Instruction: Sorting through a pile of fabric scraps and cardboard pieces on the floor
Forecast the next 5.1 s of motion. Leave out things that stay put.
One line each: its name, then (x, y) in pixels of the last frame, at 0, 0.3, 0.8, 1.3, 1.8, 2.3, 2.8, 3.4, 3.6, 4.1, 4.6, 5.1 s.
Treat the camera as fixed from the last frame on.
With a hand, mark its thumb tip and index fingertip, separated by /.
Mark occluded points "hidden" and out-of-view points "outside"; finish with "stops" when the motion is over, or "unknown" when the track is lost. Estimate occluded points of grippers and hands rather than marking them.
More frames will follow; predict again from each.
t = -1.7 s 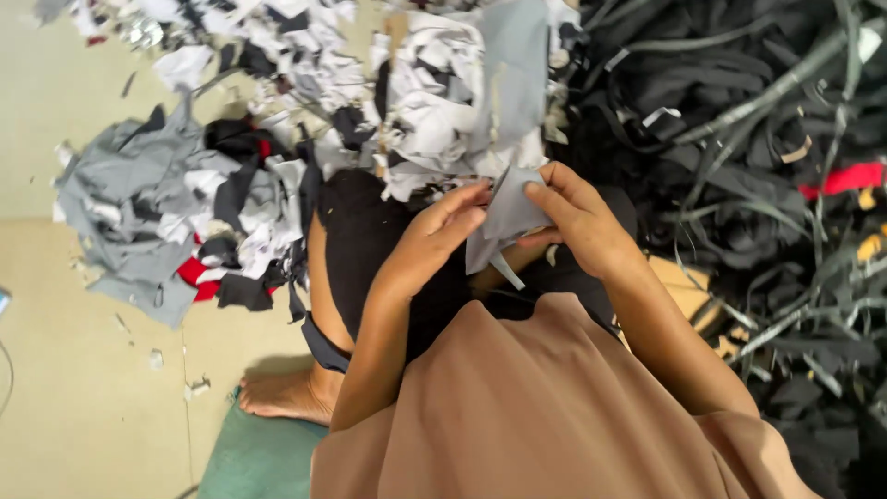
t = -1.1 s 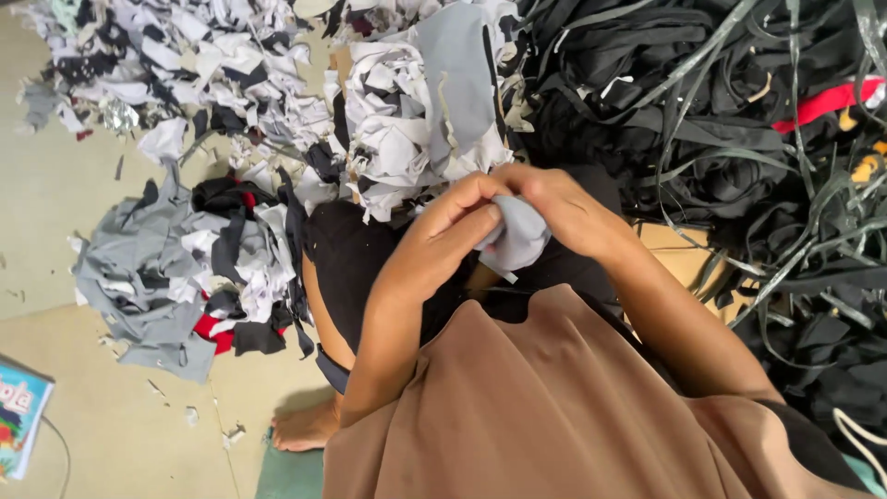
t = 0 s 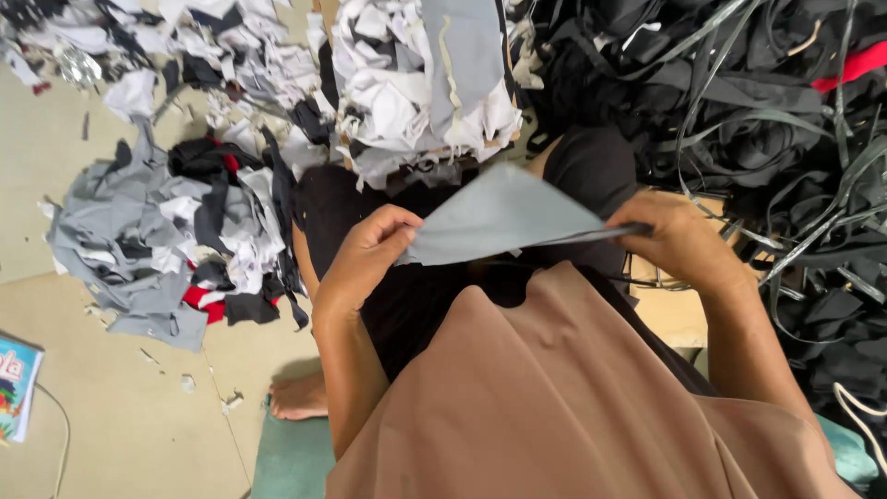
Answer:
light grey fabric piece: (506, 219) (511, 241) (542, 221) (576, 197) (560, 210) (556, 218) (572, 173) (572, 185) (605, 147) (518, 217) (465, 205) (503, 171)
left hand: (408, 231)/(419, 226) (416, 244)/(424, 236) (467, 222)/(472, 207) (485, 201)/(484, 179) (540, 188)/(541, 156) (517, 186)/(530, 154) (501, 167)/(514, 164) (476, 182)/(496, 167) (455, 170)/(472, 158) (412, 178)/(431, 162) (429, 191)/(439, 185) (363, 210)/(371, 199)
right hand: (616, 233)/(609, 228) (607, 244)/(609, 243) (598, 206)/(593, 195) (589, 150)/(580, 147) (539, 178)/(537, 163) (526, 182)/(521, 167) (615, 97)/(639, 118) (623, 92)/(648, 109) (704, 33)/(717, 55) (686, 247)/(659, 216) (515, 135)/(506, 127) (676, 132)/(626, 140)

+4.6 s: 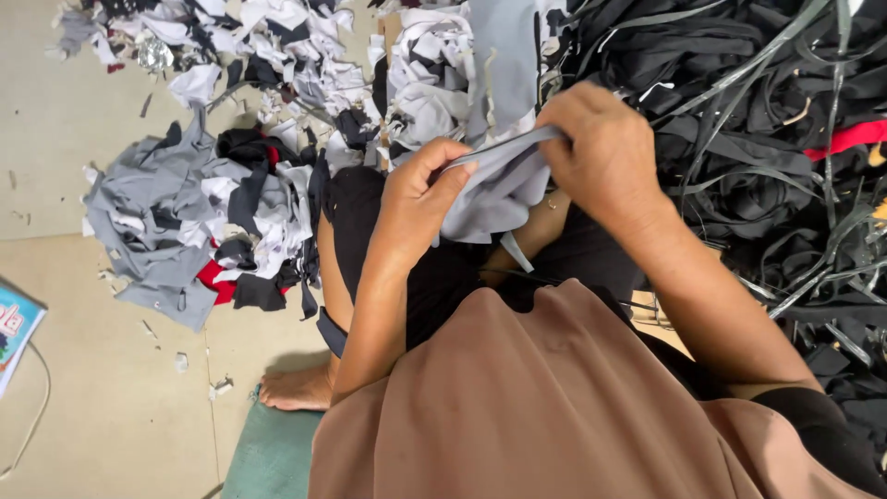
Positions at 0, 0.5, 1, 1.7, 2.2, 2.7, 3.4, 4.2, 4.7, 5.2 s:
light grey fabric piece: (496, 187) (534, 159) (492, 193) (449, 51) (463, 83) (458, 83) (461, 87) (458, 82) (453, 69) (452, 84)
left hand: (469, 166)/(478, 164) (408, 178)/(415, 170) (319, 165)/(331, 150) outside outside (367, 109)/(372, 107) (386, 150)/(379, 143) (371, 175)/(377, 173) (389, 172)/(380, 165) (398, 160)/(386, 151)
right hand: (546, 135)/(540, 125) (684, 143)/(642, 144) (614, 202)/(558, 189) outside outside (377, 35)/(373, 8) (377, 41)/(370, 33) (377, 94)/(364, 78) (362, 136)/(346, 121) (549, 147)/(564, 120)

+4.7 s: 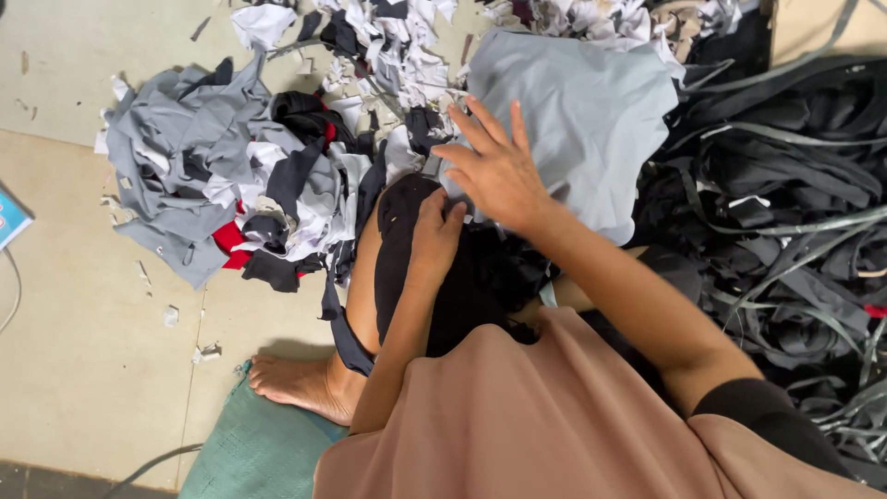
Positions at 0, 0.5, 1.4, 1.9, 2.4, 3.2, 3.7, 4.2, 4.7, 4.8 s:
light grey fabric piece: (568, 132) (558, 142) (565, 137) (571, 130) (572, 134) (549, 140) (555, 147) (553, 143) stops
left hand: (460, 207)/(449, 192) (472, 196)/(460, 180) (507, 173)/(486, 139) (502, 172)/(481, 141) (493, 158)/(474, 120) (560, 159)/(547, 111) (556, 163)/(545, 119) (554, 158)/(542, 115) (553, 153)/(539, 108) (552, 153)/(536, 109)
right hand: (454, 173)/(442, 153) (631, 235)/(654, 211) (606, 221)/(617, 216) (600, 216)/(624, 205) (640, 175)/(660, 154) (617, 67)/(632, 58) (487, 61)/(504, 58) (485, 39)/(500, 42) (618, 80)/(630, 76) (620, 78)/(627, 76)

